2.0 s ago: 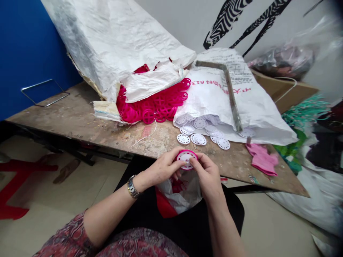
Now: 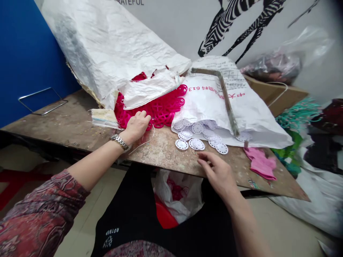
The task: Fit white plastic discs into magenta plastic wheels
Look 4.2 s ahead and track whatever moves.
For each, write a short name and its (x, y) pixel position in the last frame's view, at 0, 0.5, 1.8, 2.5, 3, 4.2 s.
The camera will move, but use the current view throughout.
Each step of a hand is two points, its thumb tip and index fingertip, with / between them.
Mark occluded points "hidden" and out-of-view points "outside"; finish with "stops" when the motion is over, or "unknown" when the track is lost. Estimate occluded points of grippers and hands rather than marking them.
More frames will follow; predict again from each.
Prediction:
magenta plastic wheel: hidden (159, 135) (179, 156) (180, 156) (182, 162) (184, 164)
white plastic disc: (198, 144) (196, 144) (186, 153) (180, 161) (181, 169) (185, 173)
left hand: (147, 122)/(148, 122) (159, 129)/(155, 131) (176, 163)/(178, 149) (179, 161)/(180, 159) (181, 163)/(181, 168) (185, 178)/(186, 167)
right hand: (199, 159)/(196, 154) (196, 147)/(197, 143) (190, 152)/(193, 156) (186, 159)/(184, 156) (185, 163)/(183, 165) (186, 175)/(188, 165)

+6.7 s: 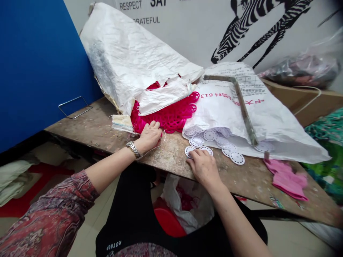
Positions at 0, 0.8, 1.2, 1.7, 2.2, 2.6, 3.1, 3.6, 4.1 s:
magenta plastic wheel: (160, 132) (155, 140) (157, 140) (178, 159) (189, 178) (190, 170) (192, 172) (197, 178) (196, 174)
white plastic disc: (190, 151) (191, 159) (196, 158) (197, 164) (197, 174) (202, 173) (197, 178) (196, 184) (196, 182)
left hand: (161, 135)/(158, 136) (157, 145)/(156, 136) (160, 144)/(158, 132) (179, 166)/(182, 145) (192, 187)/(194, 164) (192, 176)/(194, 171) (195, 179)/(199, 175) (197, 183)/(198, 184) (198, 185)/(198, 178)
right hand: (189, 159)/(190, 157) (195, 165)/(192, 160) (200, 160)/(198, 159) (203, 165)/(202, 166) (202, 172)/(201, 172) (207, 175)/(204, 174) (200, 179)/(201, 172) (199, 184)/(199, 182) (200, 181)/(199, 179)

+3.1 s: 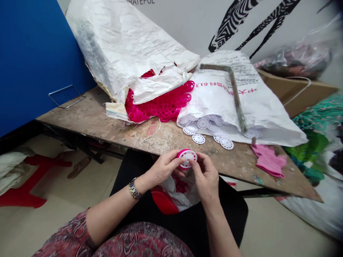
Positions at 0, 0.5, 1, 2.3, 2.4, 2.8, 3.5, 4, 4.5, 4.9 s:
magenta plastic wheel: hidden hidden hidden hidden hidden hidden hidden (178, 132) (185, 154) (181, 154)
white plastic disc: (198, 138) (198, 138) (198, 138) (198, 138) (198, 138) (198, 137) (201, 143) (205, 143) (192, 149) (189, 153)
left hand: (186, 158)/(190, 156) (187, 162)/(189, 164) (189, 165)/(189, 159) (184, 163)/(186, 155) (185, 165)/(187, 158) (176, 150)/(179, 146) (169, 113)/(169, 114) (173, 137)/(176, 136) (179, 160)/(186, 155) (186, 155)/(185, 152)
right hand: (191, 159)/(192, 154) (189, 163)/(189, 162) (190, 161)/(190, 160) (203, 165)/(201, 161) (204, 153)/(202, 149) (194, 138)/(202, 137) (203, 141)/(203, 139) (208, 142)/(207, 144) (194, 148)/(195, 149) (190, 151)/(192, 147)

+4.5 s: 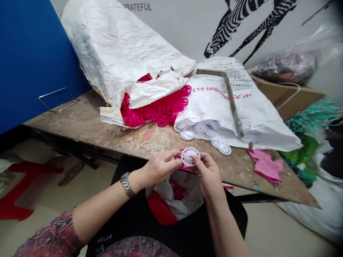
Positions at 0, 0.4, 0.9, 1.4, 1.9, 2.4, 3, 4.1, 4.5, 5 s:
magenta plastic wheel: (183, 161) (179, 161) (184, 160) (184, 166) (185, 163) (190, 184) hidden hidden hidden hidden
white plastic disc: (190, 156) (187, 160) (184, 167) (183, 173) (185, 170) (190, 191) hidden hidden hidden hidden
magenta plastic wheel: hidden hidden hidden hidden hidden hidden hidden (171, 124) (179, 150) (184, 156)
white plastic disc: (225, 148) (225, 148) (225, 148) (225, 148) (225, 148) (225, 148) (225, 148) (205, 159) (196, 157) (186, 163)
left hand: (177, 168)/(184, 163) (184, 163)/(183, 159) (182, 166)/(184, 163) (182, 166)/(183, 171) (184, 173)/(187, 162) (186, 181)/(186, 166) (171, 148)/(174, 143) (169, 123)/(168, 125) (177, 149)/(174, 150) (182, 163)/(182, 163)
right hand: (192, 155)/(193, 156) (188, 159)/(190, 155) (187, 165)/(185, 161) (185, 168)/(184, 169) (185, 169)/(185, 167) (195, 184)/(194, 178) (224, 148)/(230, 147) (210, 159)/(210, 162) (201, 157)/(200, 158) (189, 162)/(191, 154)

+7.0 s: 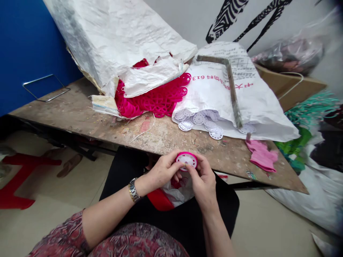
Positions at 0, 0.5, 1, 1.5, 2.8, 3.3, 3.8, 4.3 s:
magenta plastic wheel: (186, 155) (198, 170) hidden hidden hidden hidden hidden hidden
white plastic disc: (186, 161) (196, 174) hidden hidden hidden hidden hidden hidden
small stack of white plastic discs: (185, 126) (185, 126) (187, 125) (188, 130) (182, 138) (183, 138) (180, 139) (180, 139)
white plastic disc: hidden hidden hidden hidden (185, 136) (187, 137) (200, 138) (202, 137)
left hand: (185, 163)/(187, 156) (186, 156)/(188, 147) (189, 133)/(186, 129) (189, 133)/(187, 130) (182, 141)/(184, 137) (181, 142)/(182, 139) (172, 127)/(176, 124) (163, 111)/(163, 112)
right hand: (187, 163)/(190, 155) (205, 170)/(202, 161) (219, 136)/(223, 133) (214, 136)/(221, 135) (190, 141)/(188, 140) (185, 139)/(188, 130) (201, 137)/(203, 139) (203, 137)/(204, 140)

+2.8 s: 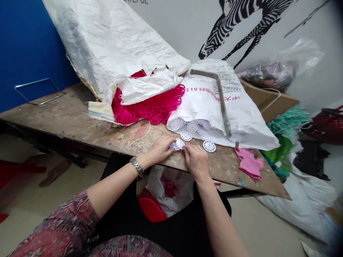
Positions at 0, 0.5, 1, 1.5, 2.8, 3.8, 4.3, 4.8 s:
white plastic disc: (180, 143) (181, 144) (193, 146) (195, 145) (180, 164) (175, 173) (175, 174) (175, 170)
magenta plastic wheel: hidden hidden hidden (160, 117) (175, 158) (176, 167) (176, 166) (175, 163)
left hand: (176, 149)/(178, 144) (175, 149)/(177, 147) (167, 134)/(171, 132) (158, 119)/(159, 120) (173, 162)/(173, 162) (176, 169)/(177, 173) (175, 166)/(176, 171) (177, 169)/(177, 167)
right hand: (184, 148)/(182, 148) (179, 146)/(182, 138) (194, 144)/(196, 147) (196, 145)/(197, 148) (181, 162)/(182, 156) (175, 172)/(175, 172) (178, 168)/(175, 169) (180, 169)/(177, 169)

